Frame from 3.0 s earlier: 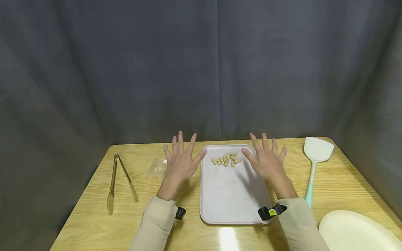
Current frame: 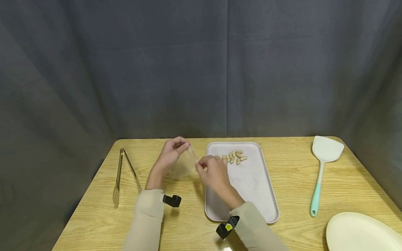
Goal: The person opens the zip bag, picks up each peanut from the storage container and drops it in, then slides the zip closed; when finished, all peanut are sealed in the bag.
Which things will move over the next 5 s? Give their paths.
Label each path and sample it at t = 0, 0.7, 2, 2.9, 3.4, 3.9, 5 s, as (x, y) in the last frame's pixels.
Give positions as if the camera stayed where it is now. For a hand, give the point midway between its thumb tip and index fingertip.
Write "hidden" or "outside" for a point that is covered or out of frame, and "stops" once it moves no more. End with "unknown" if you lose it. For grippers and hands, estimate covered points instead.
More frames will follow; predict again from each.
clear zip bag: (183, 165) (186, 167) (190, 165) (193, 165) stops
peanut in shell: (243, 158) (243, 158) (243, 158) (243, 158) (243, 158) (243, 158) (220, 143)
left hand: (191, 144) (196, 154) (183, 157) (200, 158) stops
right hand: (198, 163) (199, 165) (205, 159) (208, 158) (220, 150) (243, 156) (221, 145)

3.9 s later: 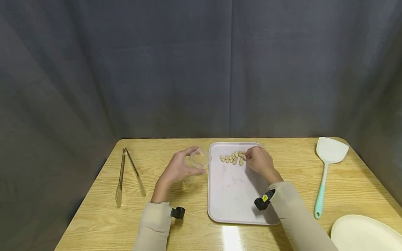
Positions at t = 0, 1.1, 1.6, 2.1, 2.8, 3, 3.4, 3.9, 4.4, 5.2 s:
peanut in shell: (246, 158) (223, 144) (202, 151) (200, 153) (188, 183) stops
peanut in shell: (241, 162) (241, 162) (241, 162) (241, 162) (241, 162) (241, 162) (241, 161) (240, 160) (236, 151) (203, 154)
right hand: (246, 157) (224, 146) (205, 152) (203, 154) (208, 150) (222, 145) (240, 158) (241, 160) (234, 153) (202, 153)

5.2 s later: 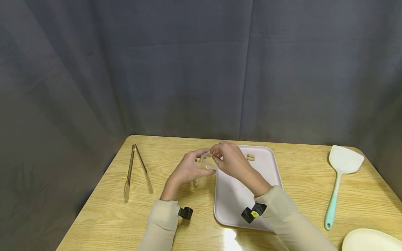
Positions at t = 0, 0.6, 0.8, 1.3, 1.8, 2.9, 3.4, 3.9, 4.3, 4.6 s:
peanut in shell: (213, 154) (206, 161) hidden hidden hidden hidden hidden hidden hidden hidden
peanut in shell: (251, 158) (251, 158) (251, 158) (251, 158) (251, 158) (216, 153) (210, 155) hidden hidden hidden
right hand: (212, 154) (209, 157) (210, 157) (243, 151) (249, 156) (214, 152) (211, 154) (211, 155) (224, 146) (244, 145)

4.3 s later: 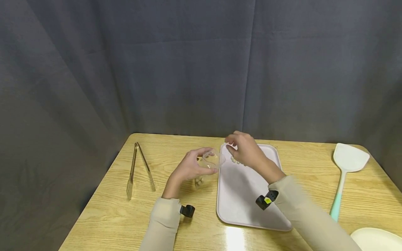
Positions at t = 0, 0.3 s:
right hand: (226, 144) (247, 143)

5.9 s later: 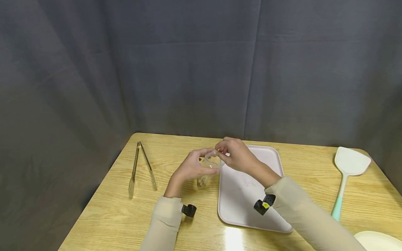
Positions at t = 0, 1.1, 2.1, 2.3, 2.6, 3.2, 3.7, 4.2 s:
peanut in shell: hidden hidden (247, 163) (247, 162) (247, 161) (219, 149) (214, 153) hidden
right hand: (216, 151) (217, 150) (246, 160) (245, 160) (246, 158) (219, 150) stops

